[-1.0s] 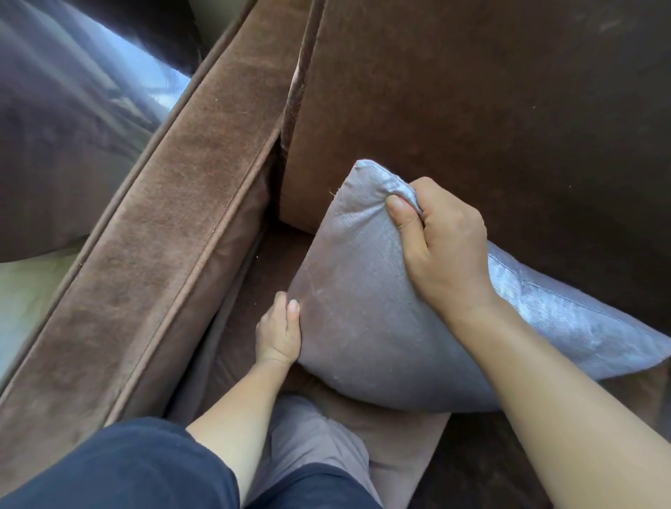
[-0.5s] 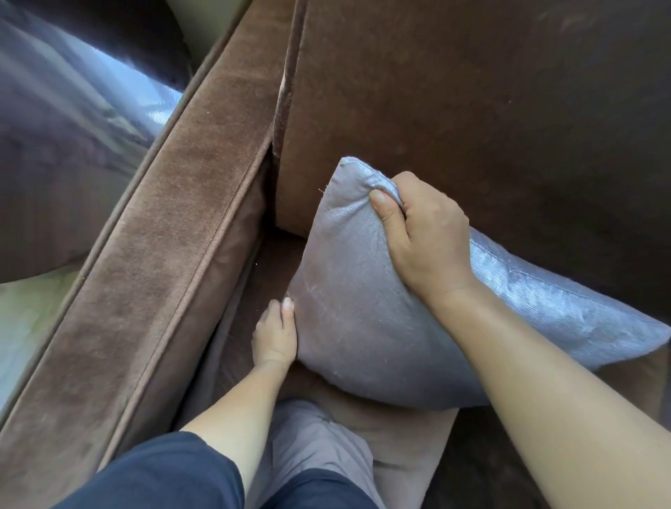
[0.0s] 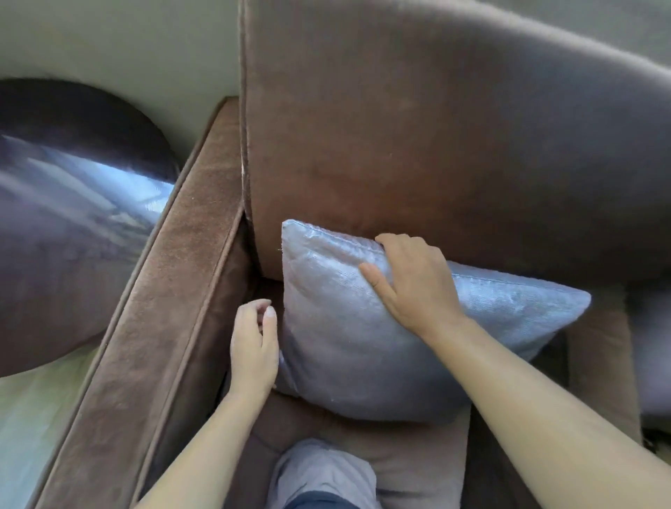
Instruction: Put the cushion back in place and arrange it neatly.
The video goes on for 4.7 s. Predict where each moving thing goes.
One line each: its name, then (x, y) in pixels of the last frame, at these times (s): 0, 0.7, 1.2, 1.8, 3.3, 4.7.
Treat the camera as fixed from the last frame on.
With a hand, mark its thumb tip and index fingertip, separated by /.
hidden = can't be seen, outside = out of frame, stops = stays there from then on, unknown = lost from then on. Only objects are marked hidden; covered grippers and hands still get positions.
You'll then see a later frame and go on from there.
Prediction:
silver-grey throw cushion: (393, 327) (419, 345) (423, 355) (423, 350) (419, 339) (409, 354)
left hand: (267, 310)/(271, 304) (510, 313)/(502, 275) (571, 328)/(562, 287) (575, 311)/(554, 294) (594, 287)/(577, 288) (303, 245)/(305, 227)
right hand: (365, 263)/(379, 246) (508, 305)/(544, 277) (541, 327)/(527, 318) (498, 359)/(472, 347) (441, 429)/(439, 434) (569, 297)/(567, 292)

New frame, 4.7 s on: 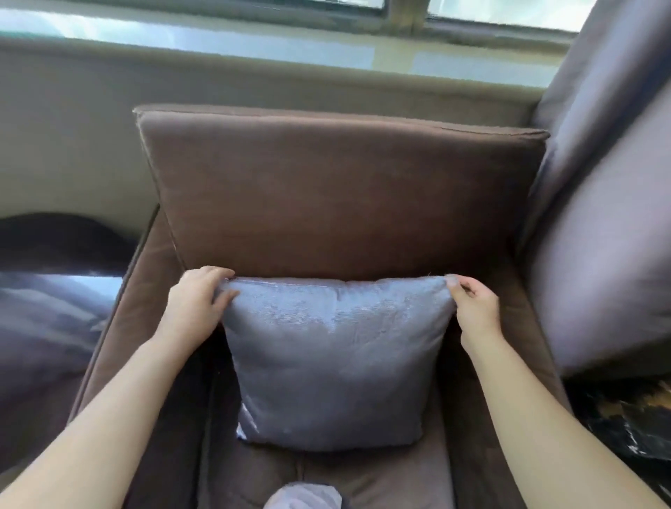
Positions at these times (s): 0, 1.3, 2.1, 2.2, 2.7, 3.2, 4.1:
silver-grey throw cushion: (335, 359) (328, 356) (325, 348) (326, 349) (322, 350) (326, 348) (337, 352)
left hand: (231, 291)/(231, 277) (222, 292)/(227, 285) (232, 437)/(234, 424) (231, 433)/(236, 423) (237, 440)/(243, 441) (241, 437)/(245, 442) (265, 299)/(238, 278)
right hand: (449, 280)/(445, 277) (426, 279)/(427, 259) (233, 286)/(243, 290) (237, 285)/(250, 290) (240, 277)/(254, 285) (235, 275)/(244, 283) (429, 302)/(453, 297)

